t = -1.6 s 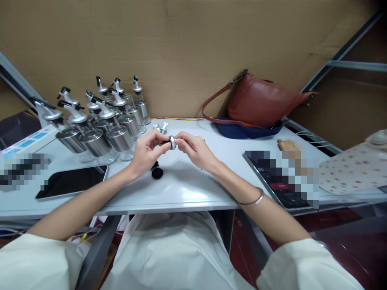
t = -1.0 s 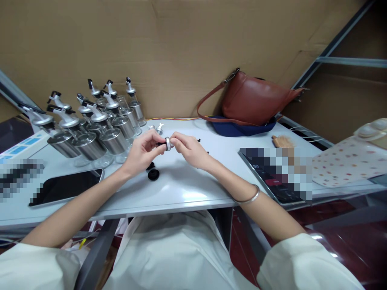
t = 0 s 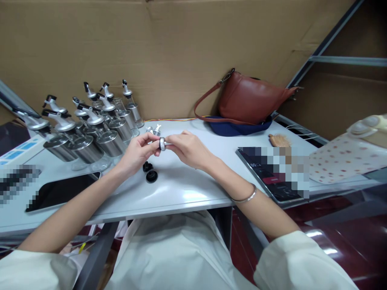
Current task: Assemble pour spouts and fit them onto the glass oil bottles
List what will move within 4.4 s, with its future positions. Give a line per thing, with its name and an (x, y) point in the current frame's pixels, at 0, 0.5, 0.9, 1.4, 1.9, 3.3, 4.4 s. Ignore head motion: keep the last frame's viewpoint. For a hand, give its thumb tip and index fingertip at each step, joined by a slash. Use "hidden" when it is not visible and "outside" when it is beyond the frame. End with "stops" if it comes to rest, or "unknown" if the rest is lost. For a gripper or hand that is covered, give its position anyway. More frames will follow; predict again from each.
silver pour spout with black stopper: (162, 144) (171, 151) (164, 144) (165, 146) (168, 141) (167, 148) (168, 142)
left hand: (164, 142)/(159, 142) (167, 155)/(169, 156) (165, 146)/(158, 146) (166, 148)/(163, 147) (166, 149)/(167, 141) (169, 151)/(163, 145) (166, 149)/(166, 142)
right hand: (168, 146)/(167, 150) (168, 149)/(176, 156) (166, 143)/(168, 148) (167, 141)/(172, 151) (173, 133)/(174, 132) (169, 152)/(167, 148) (170, 153)/(174, 142)

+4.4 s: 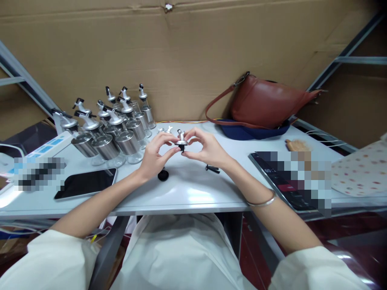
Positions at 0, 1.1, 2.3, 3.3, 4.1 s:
silver pour spout with black stopper: (181, 143) (181, 146) (187, 150) (189, 152) (189, 155)
black spout lever: hidden (216, 161) (198, 138) (193, 145) (193, 144)
left hand: (179, 149)/(179, 143) (178, 154)/(184, 146) (185, 162)/(191, 152) (186, 164)/(194, 154) (185, 165)/(191, 154)
right hand: (183, 153)/(187, 143) (214, 156)/(216, 156) (194, 137)/(198, 134) (188, 142)/(193, 142) (197, 145)/(188, 145)

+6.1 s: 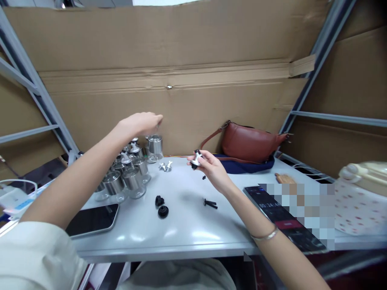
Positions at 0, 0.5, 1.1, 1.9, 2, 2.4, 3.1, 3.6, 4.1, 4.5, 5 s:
silver pour spout with black stopper: (196, 161) (206, 153) (188, 172) (189, 182) (189, 182) (185, 167) hidden hidden (142, 141) stops
black spout lever: (198, 152) (212, 144) (191, 159) (188, 170) (188, 170) (185, 158) hidden hidden hidden hidden hidden
glass oil bottle with steel sleeve: (155, 146) (186, 195) (187, 203) (188, 207) (187, 208) (185, 190) hidden hidden hidden hidden hidden
black spout stopper: (163, 212) (163, 212) (163, 212) (163, 212) (163, 212) (163, 212) (163, 212) (163, 212) (163, 212) (171, 212) (198, 202)
silver spout top: (169, 167) (169, 167) (169, 167) (169, 167) (169, 167) (169, 167) (169, 167) (169, 167) (169, 167) (175, 171) (184, 184)
left hand: (157, 129)/(158, 128) (190, 173)/(192, 170) (186, 188)/(188, 165) (188, 190)/(183, 185) (188, 190)/(182, 187) (186, 176)/(179, 164) (151, 136)/(146, 129) (144, 144)/(144, 142) (166, 151)/(170, 150) (175, 171)/(176, 170) (190, 188)/(191, 175)
right hand: (197, 156)/(196, 155) (209, 150)/(206, 145) (193, 167)/(191, 156) (194, 178)/(187, 170) (193, 178)/(186, 171) (199, 181)/(196, 159) (185, 226)/(179, 220) (168, 226)/(161, 215) (166, 226)/(159, 217) (174, 217)/(166, 214) (198, 208)/(198, 195)

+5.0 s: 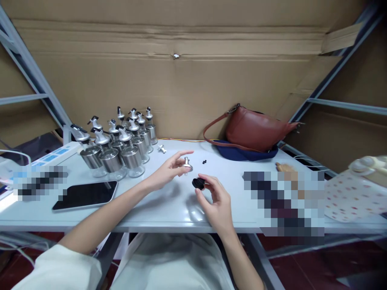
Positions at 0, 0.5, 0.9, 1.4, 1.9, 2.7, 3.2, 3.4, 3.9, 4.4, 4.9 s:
black spout stopper: (198, 184) (208, 185) (200, 180) (198, 181) (197, 182) (200, 183) (203, 187) (203, 188) (204, 187) (203, 189) (200, 183)
silver spout top: (187, 165) (186, 179) (188, 174) (191, 177) (191, 180) (194, 181) (199, 187) (199, 188) (198, 186) (197, 187) (196, 180)
left hand: (191, 170)/(192, 158) (190, 164)/(188, 178) (189, 164)/(182, 171) (193, 170)/(185, 174) (195, 173)/(188, 178) (194, 183)/(192, 180) (196, 193)/(199, 190) (194, 192)/(197, 189) (196, 188)/(191, 187) (195, 182)/(192, 193) (194, 173)/(194, 187)
right hand: (197, 189)/(197, 178) (217, 177)/(209, 183) (204, 182)/(201, 180) (199, 187)/(199, 180) (198, 188)/(198, 182) (199, 186)/(198, 181) (204, 183)/(200, 188) (205, 185)/(199, 187) (200, 190)/(201, 185) (199, 191)/(199, 188) (204, 183)/(199, 174)

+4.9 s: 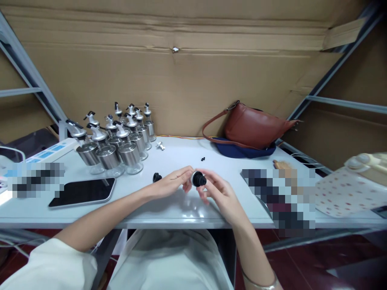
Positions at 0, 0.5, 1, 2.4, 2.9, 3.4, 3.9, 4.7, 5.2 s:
black spout stopper: (200, 180) (198, 183) (196, 184) (185, 166) (183, 167) stops
silver spout top: (195, 177) (194, 180) (193, 182) (185, 161) (185, 160) (188, 165) (187, 164) stops
small black spout cap: (203, 160) (203, 160) (203, 160) (203, 160) (204, 159) (191, 154) (189, 156) (186, 155) (186, 156)
left hand: (193, 170)/(193, 184) (196, 174)/(195, 180) (198, 188)/(194, 182) (188, 172)/(188, 162) (187, 172)/(189, 165) (190, 174)/(186, 153) (190, 173)/(190, 151) (189, 171)/(185, 147) (190, 172)/(187, 150)
right hand: (203, 179)/(198, 171) (202, 184)/(198, 177) (197, 186)/(200, 182) (206, 158)/(201, 155) (201, 153)/(200, 155) (189, 154)/(191, 155) (190, 156)/(190, 156) (190, 158)/(186, 154) (189, 165)/(185, 156)

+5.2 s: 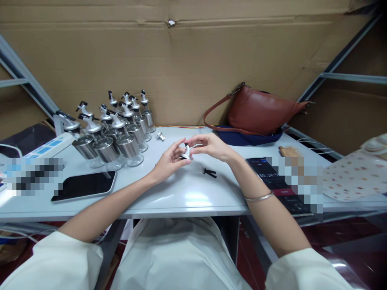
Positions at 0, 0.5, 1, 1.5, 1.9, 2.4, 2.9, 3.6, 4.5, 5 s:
black spout stopper: (183, 157) (184, 157) (184, 158) (183, 159) (183, 159) (186, 164) (186, 164) (187, 164) (186, 164) (186, 159)
black spout lever: (210, 171) (210, 171) (210, 171) (210, 171) (209, 169) (196, 150) stops
left hand: (192, 162)/(188, 140) (192, 162)/(188, 145) (193, 164)/(190, 144) (191, 162)/(187, 146) (190, 158)/(185, 145) (193, 164)/(187, 143) (193, 164)/(191, 146) (193, 161)/(191, 146) (192, 162)/(191, 146) (190, 156)/(188, 152)
right hand: (191, 155)/(186, 146) (190, 154)/(187, 148) (191, 155)/(189, 150) (205, 168)/(204, 163) (205, 168)/(204, 166) (191, 148)/(195, 147) (188, 147)/(190, 148) (197, 152)/(190, 155) (198, 156)/(190, 155) (192, 155)/(187, 151)

